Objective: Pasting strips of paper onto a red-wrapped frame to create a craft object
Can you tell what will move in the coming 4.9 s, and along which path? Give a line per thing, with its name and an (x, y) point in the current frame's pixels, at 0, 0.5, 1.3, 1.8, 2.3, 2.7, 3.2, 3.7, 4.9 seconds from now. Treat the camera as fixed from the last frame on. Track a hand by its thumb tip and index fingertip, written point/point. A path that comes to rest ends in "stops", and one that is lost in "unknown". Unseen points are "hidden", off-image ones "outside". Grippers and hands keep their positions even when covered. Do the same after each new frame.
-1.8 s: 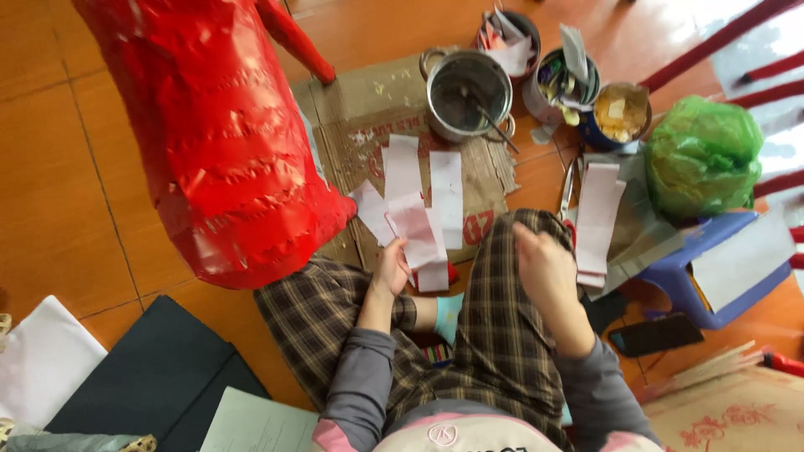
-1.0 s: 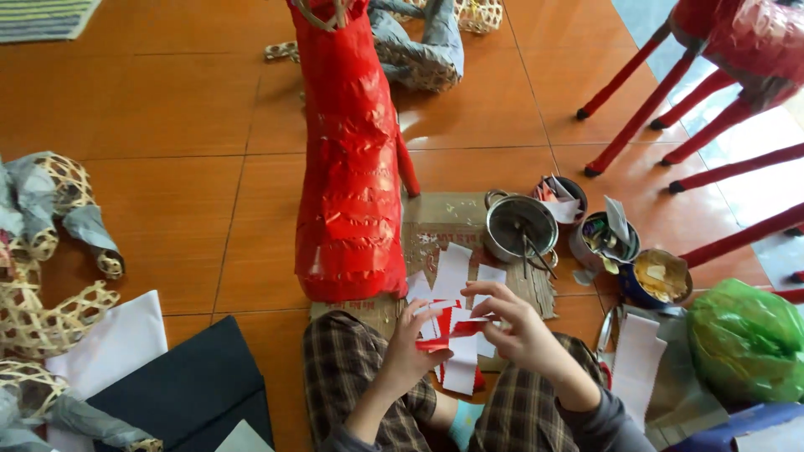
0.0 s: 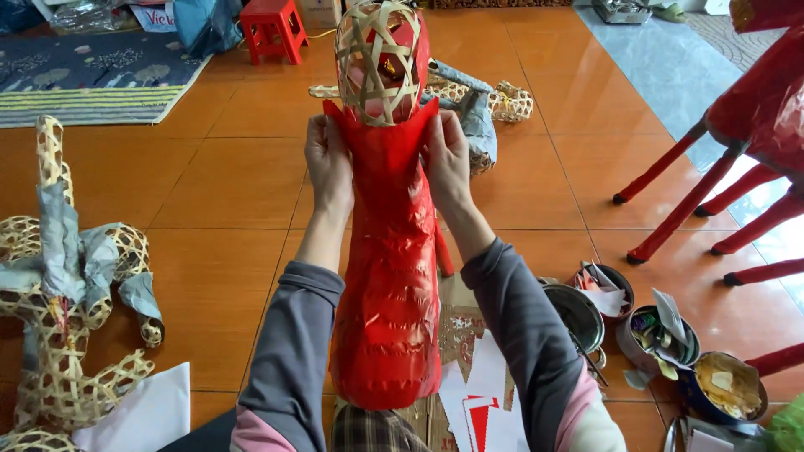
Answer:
red paper-wrapped bamboo horse frame: (391, 239) (391, 237) (387, 236) (391, 235) (388, 238) (388, 239) (385, 242) (388, 261) (387, 236)
red paper strip with white back: (383, 141) (385, 139) (383, 138) (376, 140) (375, 142) (376, 142) (375, 148) (379, 173) (384, 145)
left hand: (326, 119)/(343, 129) (338, 110)/(349, 118) (324, 126)/(336, 110) (327, 115)/(338, 94) (337, 130)/(342, 104) (334, 127)/(329, 107) (334, 121)/(341, 99) (305, 104)/(314, 71) (296, 159)/(283, 119)
right hand: (436, 117)/(422, 128) (431, 111)/(421, 124) (435, 143)/(436, 116) (404, 128)/(421, 95) (409, 124)/(416, 96) (413, 126)/(418, 97) (384, 154)/(419, 111) (362, 193)/(424, 122) (419, 212)/(462, 159)

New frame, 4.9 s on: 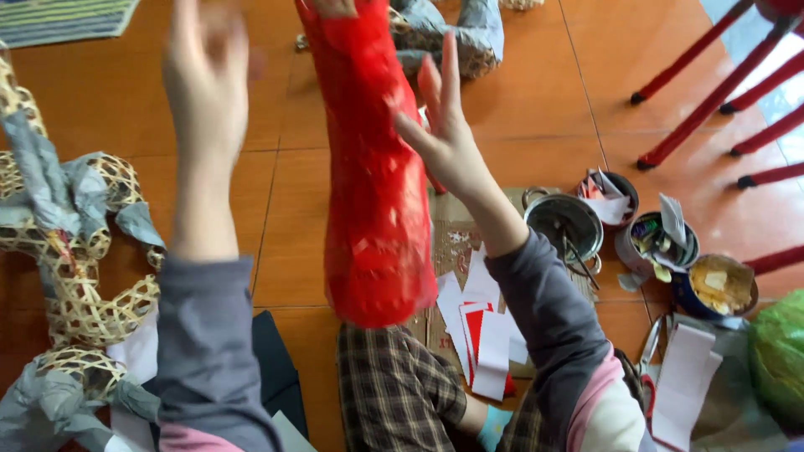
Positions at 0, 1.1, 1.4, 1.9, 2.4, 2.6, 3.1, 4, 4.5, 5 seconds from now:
red paper strip with white back: hidden hidden hidden hidden hidden hidden hidden (487, 335) (464, 319) (469, 319)
small bunch of red and white paper strips: (486, 350) (496, 338) (496, 342) (487, 332) (507, 317) (573, 315) (597, 305) stops
thin glue brush: (564, 249) (564, 249) (564, 249) (564, 249) (564, 249) (564, 249) (564, 249) (564, 249) (575, 251) (565, 265)
left hand: (245, 60)/(216, 2) (468, 347)/(469, 343) (468, 345)/(467, 341) (479, 348)/(473, 344) (486, 337)/(483, 326) (481, 347)/(479, 336) (483, 356)/(477, 335) (460, 342)/(465, 336) (465, 339)/(462, 332) (467, 329)/(457, 344)
right hand: (399, 121)/(451, 48) (486, 371)/(486, 349) (483, 356)/(485, 348) (490, 350)/(498, 337) (515, 326)/(515, 323) (582, 312)/(581, 311) (624, 304)/(627, 298) (519, 330)/(522, 335) (559, 276)/(570, 253) (573, 300)/(569, 291)

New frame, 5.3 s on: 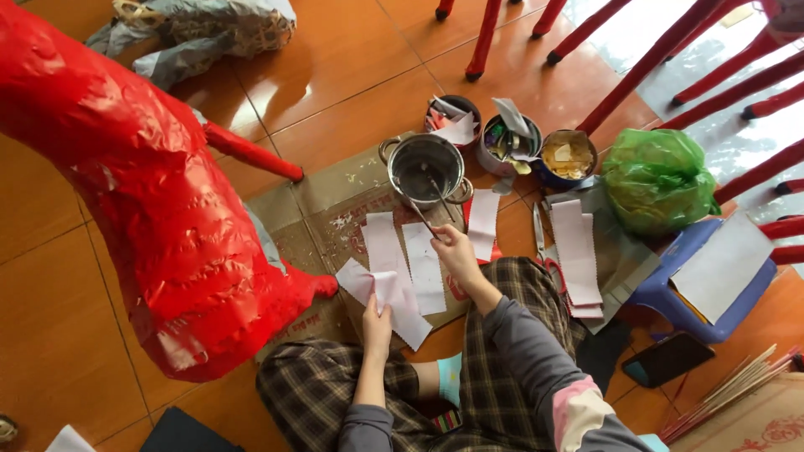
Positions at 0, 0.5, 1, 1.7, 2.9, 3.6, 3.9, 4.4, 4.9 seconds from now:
red paper-wrapped bamboo horse frame: (151, 188) (151, 188) (151, 188) (151, 188) (151, 188) (151, 188) (151, 188) (154, 195) (149, 217)
red paper strip with white back: (381, 289) (383, 291) (389, 305) (398, 303) (395, 306) (399, 305) (395, 301) (426, 343) (426, 345)
thin glue brush: (426, 222) (423, 222) (402, 295) (428, 346) (396, 292) (425, 206) (444, 205) stops
left hand: (388, 303)/(373, 291) (385, 305)/(369, 288) (396, 308)/(385, 304) (393, 317)/(394, 319) (396, 323)/(395, 321) (406, 325)/(405, 321) (395, 317)/(392, 318) (332, 299)/(303, 296) (334, 310)/(329, 326)
right hand: (433, 240)/(431, 230) (435, 224)/(425, 225) (434, 312)/(419, 303) (467, 366)/(452, 357) (427, 322)/(405, 301) (444, 234)/(438, 221) (432, 279)/(409, 266) (455, 323)/(445, 320) (457, 330)/(447, 330)

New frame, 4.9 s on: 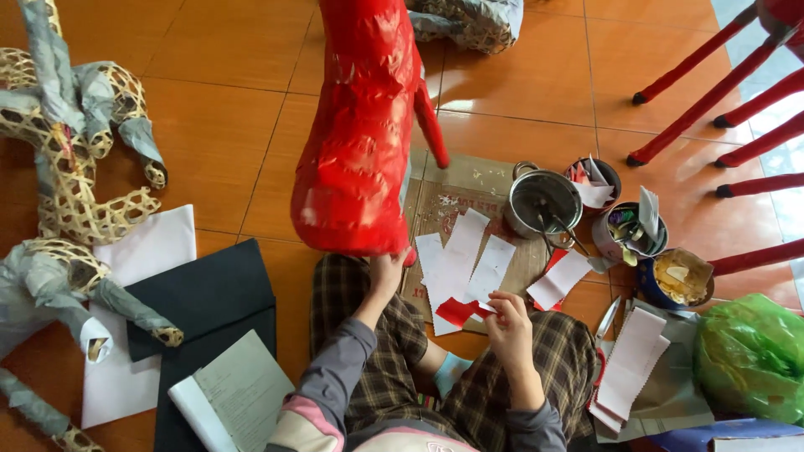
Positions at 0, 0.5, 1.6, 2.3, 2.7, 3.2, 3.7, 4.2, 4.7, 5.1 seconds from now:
red paper-wrapped bamboo horse frame: (364, 94) (420, 156) (417, 125) (417, 125) (425, 131) (425, 129) (423, 121) (418, 159) (377, 129) (385, 123)
red paper strip with white back: (462, 309) (479, 317) (424, 64) (436, 36) (427, 41) (438, 31) (432, 19) (421, 44) hidden hidden
left hand: (408, 247)/(397, 255) (438, 341)/(430, 337) (325, 25)/(336, 35) outside outside outside outside (334, 194)/(336, 177) (350, 219)/(352, 206) (358, 257)/(359, 248)
right hand: (494, 316)/(486, 309) (503, 312)/(494, 309) (533, 24)/(519, 24) outside outside outside (497, 6)/outside (428, 305)/(432, 265) (420, 271)/(416, 252) (406, 272)/(412, 252)

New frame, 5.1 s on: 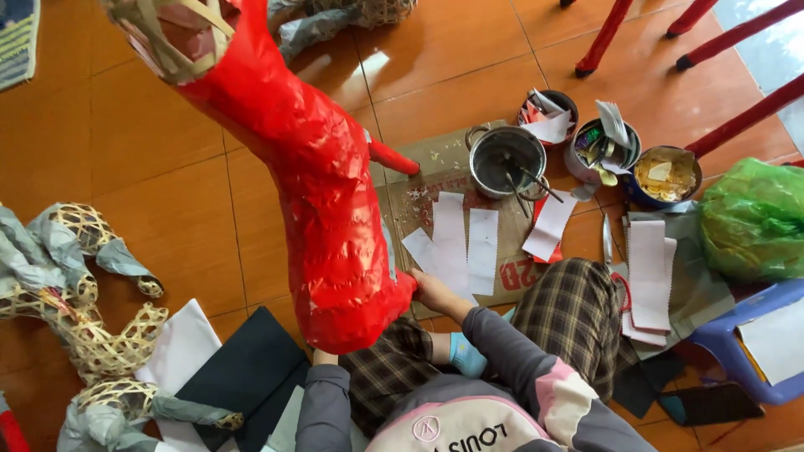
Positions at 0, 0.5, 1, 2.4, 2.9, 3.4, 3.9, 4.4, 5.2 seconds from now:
red paper strip with white back: hidden hidden (555, 220) (438, 310) (448, 314) (452, 268) (445, 279) (443, 283) (449, 289)
thin glue brush: (518, 196) (518, 196) (518, 196) (518, 196) (514, 190) (489, 215) (463, 274) (447, 277) (457, 286)
left hand: (354, 311)/(351, 301) (431, 335)/(430, 330) (439, 324)/(441, 320) (442, 317)/(447, 316) (453, 331)/(453, 319) (457, 291)/(449, 275) (447, 295)/(442, 293) (441, 296)/(437, 296) (436, 298)/(440, 304)
right hand: (405, 297)/(403, 275) (469, 295)/(473, 283) (527, 257)/(533, 243) (442, 353)/(443, 347) (514, 210)/(515, 198) (499, 237)/(495, 235) (488, 288)/(482, 278) (470, 300)/(461, 288) (488, 315)/(473, 297)

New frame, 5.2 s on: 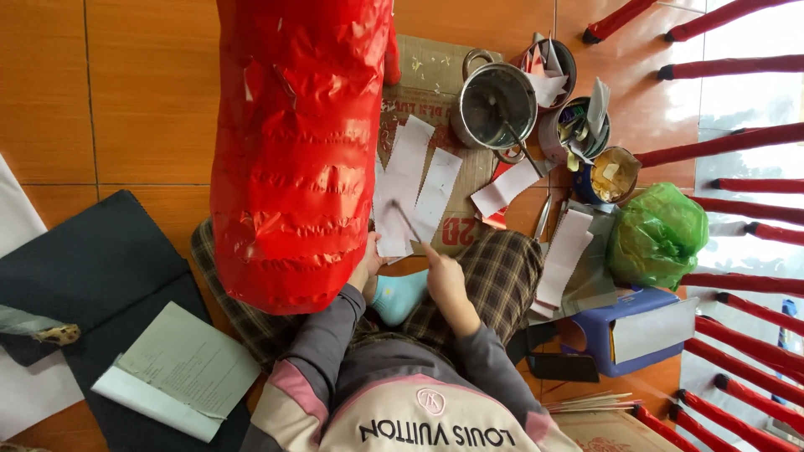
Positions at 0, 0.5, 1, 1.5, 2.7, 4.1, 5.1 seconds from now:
red paper-wrapped bamboo horse frame: (301, 88) (301, 88) (301, 88) (301, 88) (301, 88) (318, 25) (324, 48)
red paper strip with white back: (392, 223) (393, 224) (392, 224) (396, 218) (549, 325) hidden hidden
thin glue brush: (411, 226) (414, 210) (412, 264) hidden hidden hidden hidden
left hand: (377, 231)/(375, 236) (384, 234)/(382, 238) (384, 231)/(388, 237) (391, 230)/(396, 232) (440, 375)/(449, 372) unknown
right hand: (435, 265)/(424, 242) (433, 253)/(420, 227) (436, 291)/(427, 281) (508, 258)/(506, 241) (734, 263)/(682, 249) outside unknown

